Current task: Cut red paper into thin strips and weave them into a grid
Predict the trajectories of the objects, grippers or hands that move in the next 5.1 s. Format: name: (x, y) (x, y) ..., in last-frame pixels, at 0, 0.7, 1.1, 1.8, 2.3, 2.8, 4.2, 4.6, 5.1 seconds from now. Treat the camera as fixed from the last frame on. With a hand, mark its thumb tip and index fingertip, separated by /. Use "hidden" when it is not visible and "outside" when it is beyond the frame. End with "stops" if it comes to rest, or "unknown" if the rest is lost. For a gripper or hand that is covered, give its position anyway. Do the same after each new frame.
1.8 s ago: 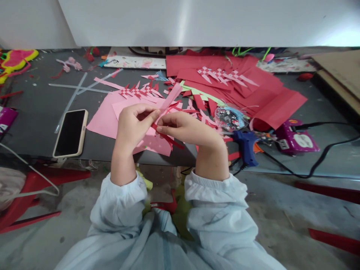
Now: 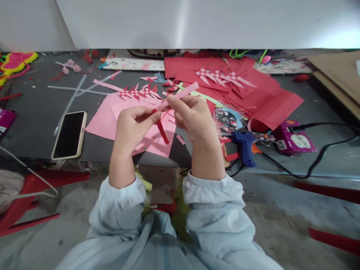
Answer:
folded pink paper strip: (177, 96) (181, 99) (181, 100) (183, 100) (183, 116) (186, 115) (184, 97) (171, 103) (165, 103)
folded red paper strip: (161, 128) (160, 130) (159, 127) (160, 126) (156, 96) (157, 105) (164, 129) (157, 129) (151, 128)
left hand: (166, 114)/(160, 118) (166, 110)/(160, 118) (162, 106)/(159, 112) (164, 113)/(159, 108) (158, 108)/(159, 110) (159, 111)/(163, 112) (161, 110)/(158, 112) (152, 113)/(151, 114) (145, 110)/(145, 112)
right hand: (163, 96)/(164, 109) (159, 104)/(162, 110) (157, 101)/(165, 111) (161, 102)/(166, 110) (161, 116)/(164, 112) (160, 116)/(165, 108) (165, 97)/(170, 110) (173, 92)/(177, 105) (182, 96)/(183, 104)

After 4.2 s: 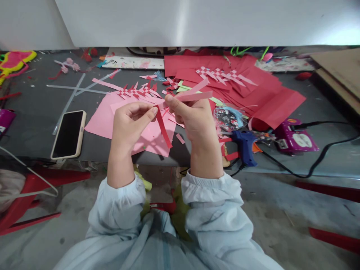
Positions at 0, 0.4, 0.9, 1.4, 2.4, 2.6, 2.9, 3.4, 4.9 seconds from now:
folded pink paper strip: (183, 96) (170, 102) (164, 102) (147, 92) (148, 93) (152, 94) (160, 98) (161, 105) (169, 110)
folded red paper strip: (163, 128) (156, 129) (150, 127) (141, 122) (142, 123) (143, 123) (143, 123) (145, 125) (148, 128)
folded red paper strip: hidden (167, 109) (167, 109) (168, 107) (170, 98) (184, 89) (203, 84) (189, 91) (173, 101)
left hand: (160, 109)/(157, 111) (151, 112)/(150, 114) (144, 109)/(144, 111) (131, 105)/(133, 106) (134, 105)/(135, 106) (135, 105)/(137, 105) (139, 106)/(142, 105) (145, 108)/(149, 106) (151, 111)/(155, 110)
right hand: (164, 96)/(169, 109) (172, 91)/(177, 104) (182, 94)/(183, 103) (180, 112)/(175, 107) (172, 105)/(171, 105) (184, 97)/(186, 85) (196, 87)/(198, 95) (187, 95)/(188, 93) (169, 108)/(167, 101)

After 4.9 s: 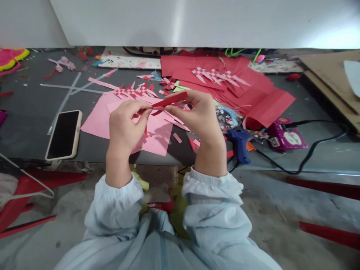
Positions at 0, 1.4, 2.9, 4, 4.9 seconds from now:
folded red paper strip: (170, 100) (162, 107) (181, 95) (173, 102) (164, 109)
left hand: (148, 111)/(152, 110) (144, 113)/(147, 111) (140, 114)/(144, 114) (145, 113)/(147, 115) (150, 114)/(152, 116)
right hand: (166, 108)/(164, 101) (177, 107)/(175, 105) (195, 92)/(193, 95) (187, 100)/(181, 106) (178, 102)/(168, 106)

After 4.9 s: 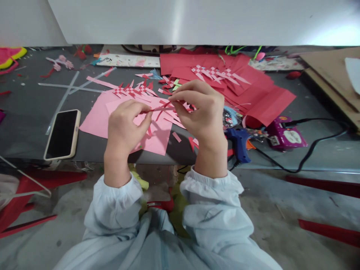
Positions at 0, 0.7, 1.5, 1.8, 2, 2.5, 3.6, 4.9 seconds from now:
folded pink paper strip: (167, 109) (174, 110) (175, 109) (176, 109) (175, 110) (175, 110) (130, 77) (122, 88)
folded red paper strip: (149, 127) (151, 127) (151, 127) (150, 127) (149, 127) (150, 127) (128, 111) (123, 117)
folded red paper strip: (163, 108) (158, 112) (155, 119) (154, 119) (153, 119) (154, 119) (134, 111) (127, 118)
folded red paper strip: hidden hidden hidden hidden hidden hidden (142, 111) (142, 122)
left hand: (148, 113)/(151, 115) (150, 112)/(152, 115) (152, 112)/(154, 116) (152, 112)/(154, 116) (152, 112)/(154, 116) (152, 112)/(154, 115) (117, 99)/(119, 99) (114, 105)/(114, 109)
right hand: (177, 101)/(167, 105) (165, 106)/(160, 96) (162, 107)/(159, 111) (161, 108)/(158, 112) (160, 109)/(156, 113) (161, 108)/(157, 111) (172, 106)/(168, 103) (152, 122)/(151, 120)

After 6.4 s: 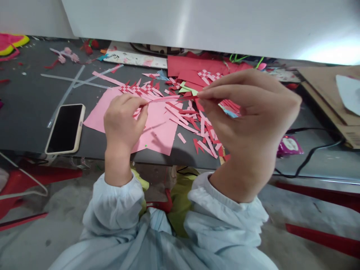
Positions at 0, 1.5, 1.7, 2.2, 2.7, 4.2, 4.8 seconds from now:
folded pink paper strip: (163, 99) (172, 108) (175, 108) (176, 107) (176, 111) (178, 114) (182, 114)
folded red paper strip: (142, 110) (155, 129) (155, 129) (156, 127) (157, 129) (155, 132) (157, 134)
folded red paper strip: (145, 108) (158, 124) (158, 124) (159, 125) (159, 126) (157, 130) (160, 130)
folded red paper strip: (190, 97) (171, 111) (173, 121) (174, 120) (172, 124) (173, 126) (168, 127)
left hand: (150, 106)/(148, 108) (158, 112)/(160, 114) (157, 112)/(159, 113) (157, 113)/(160, 114) (162, 113)/(160, 114) (159, 117)/(162, 117) (161, 118)/(163, 120)
right hand: (207, 98)/(194, 103) (176, 110)/(167, 102) (178, 107)/(173, 101) (178, 108)/(176, 109) (176, 112)/(177, 112) (179, 117)/(178, 119) (174, 115)/(175, 116)

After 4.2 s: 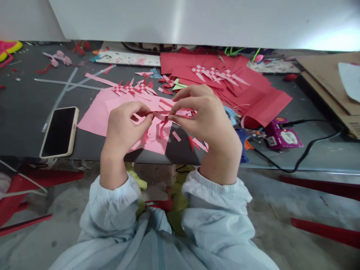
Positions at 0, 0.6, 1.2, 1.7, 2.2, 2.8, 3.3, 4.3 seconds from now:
folded pink paper strip: (168, 113) (172, 113) (174, 112) (164, 104) (163, 108) (156, 113) (152, 113) (153, 120)
folded red paper strip: (163, 126) (158, 127) (157, 126) (154, 124) (153, 128) stops
left hand: (150, 117)/(153, 117) (151, 118)/(153, 119) (153, 118)/(154, 119) (146, 108)/(141, 108) (142, 112)/(138, 113) (140, 119)/(139, 119) (132, 116)/(132, 116) (146, 128)/(146, 124)
right hand: (170, 116)/(169, 118) (164, 114)/(165, 115) (166, 114)/(166, 111) (168, 103)/(166, 94) (189, 112)/(184, 111) (188, 121)/(182, 123) (179, 121)/(176, 118) (156, 122)/(153, 125)

